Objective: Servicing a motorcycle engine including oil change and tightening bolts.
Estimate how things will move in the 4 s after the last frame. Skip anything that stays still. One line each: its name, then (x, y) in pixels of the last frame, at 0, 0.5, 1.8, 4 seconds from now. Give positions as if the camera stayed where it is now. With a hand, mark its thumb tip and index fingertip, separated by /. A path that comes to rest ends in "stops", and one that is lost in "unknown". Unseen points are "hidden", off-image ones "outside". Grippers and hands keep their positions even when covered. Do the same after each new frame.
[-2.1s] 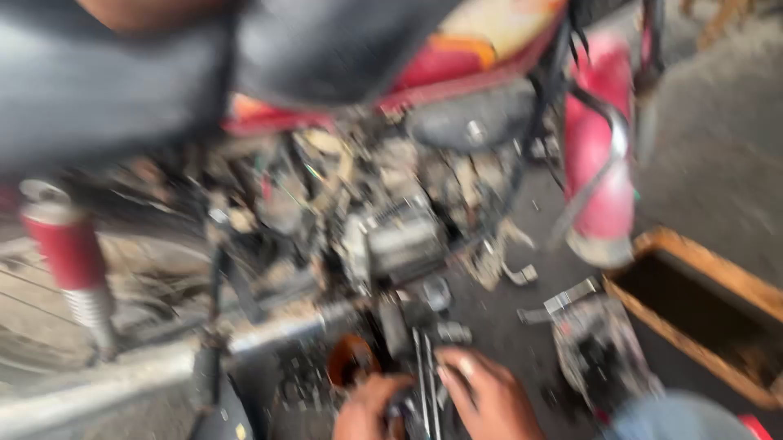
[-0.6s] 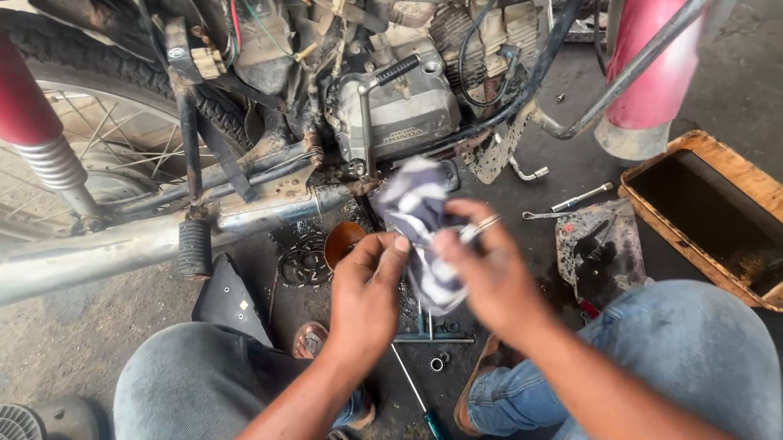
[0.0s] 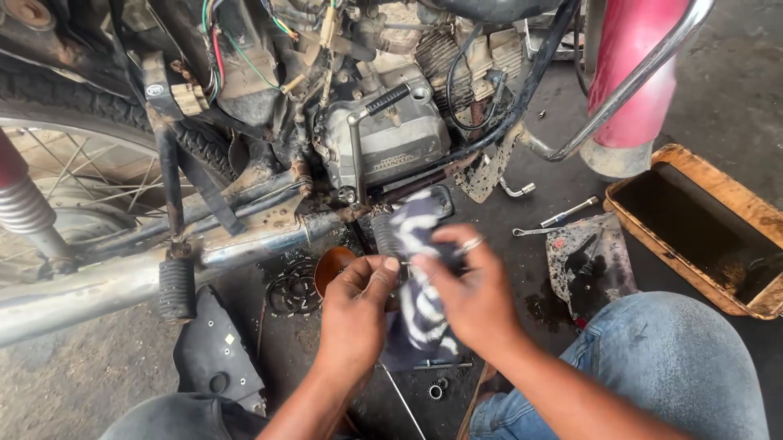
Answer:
navy and white striped rag: (421, 279) (399, 272) (408, 325) hidden
left hand: (392, 263)/(402, 269) (396, 284)/(406, 286) (396, 292)/(397, 290) (334, 189)/(329, 189)
right hand: (412, 267)/(420, 250) (415, 292)/(408, 261) (420, 295)/(409, 295) unknown

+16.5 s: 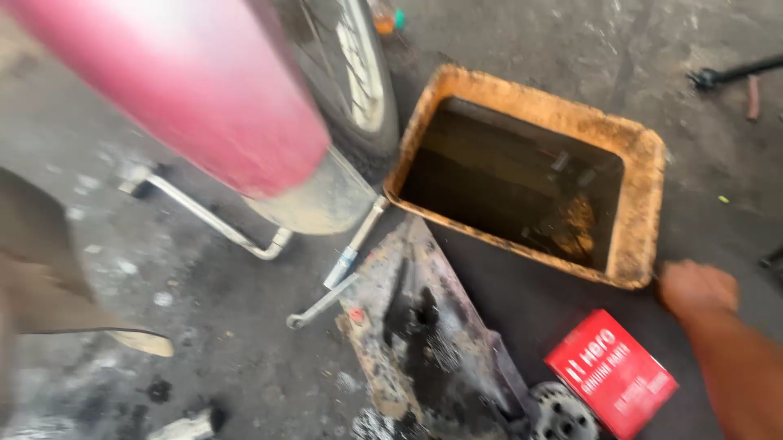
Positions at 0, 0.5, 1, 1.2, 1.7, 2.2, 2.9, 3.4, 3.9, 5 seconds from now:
silver double-ended ring spanner: hidden (659, 311) hidden hidden outside outside outside outside outside outside
right hand: (670, 279)/(669, 277) (646, 302)/(663, 311) unknown

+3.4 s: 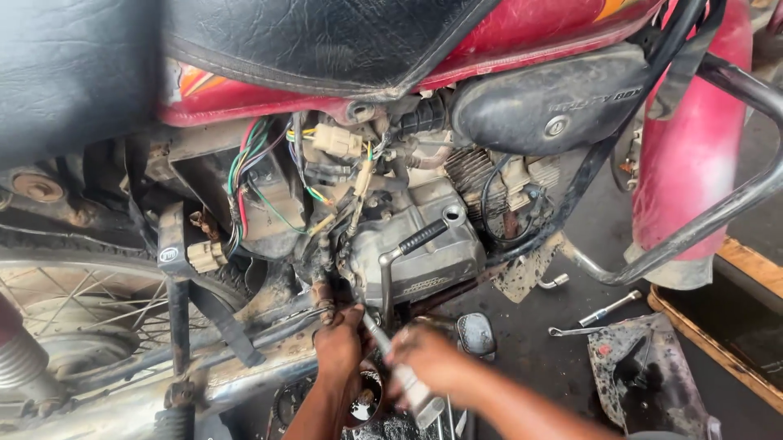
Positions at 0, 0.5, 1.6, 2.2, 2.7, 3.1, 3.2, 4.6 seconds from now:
silver double-ended ring spanner: (394, 362) (411, 338) (411, 331) (408, 347) (414, 334) (378, 371) (404, 344) (429, 360)
right hand: (393, 357)/(391, 358) (407, 341)/(404, 342) (416, 344)/(412, 337) (414, 355)/(410, 354) (425, 344)/(420, 352) (383, 394)/(379, 391) (413, 356)/(406, 362) (444, 372)/(438, 373)

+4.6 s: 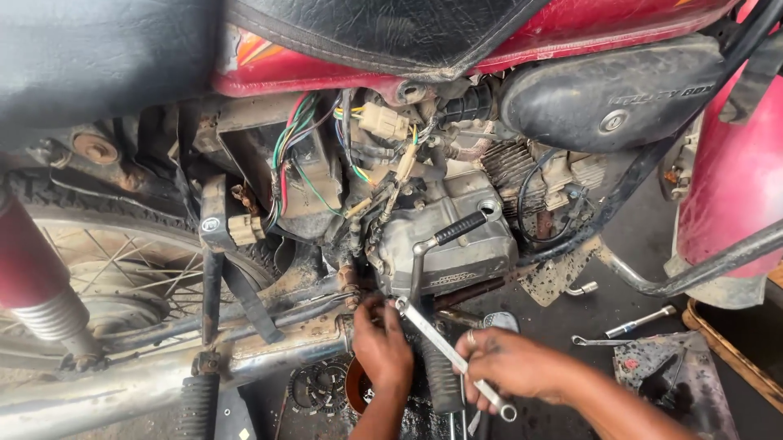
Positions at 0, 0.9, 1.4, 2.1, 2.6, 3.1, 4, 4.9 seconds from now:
silver double-ended ring spanner: (454, 358) (439, 360) (437, 359) (437, 355) (439, 356) (437, 353) (438, 350) (432, 347)
right hand: (469, 371)/(463, 371) (456, 368)/(448, 371) (456, 367)/(446, 369) (455, 368)/(448, 366) (454, 364)/(446, 361) (455, 363)/(448, 364) (452, 356)/(446, 356) (447, 351)/(442, 347)

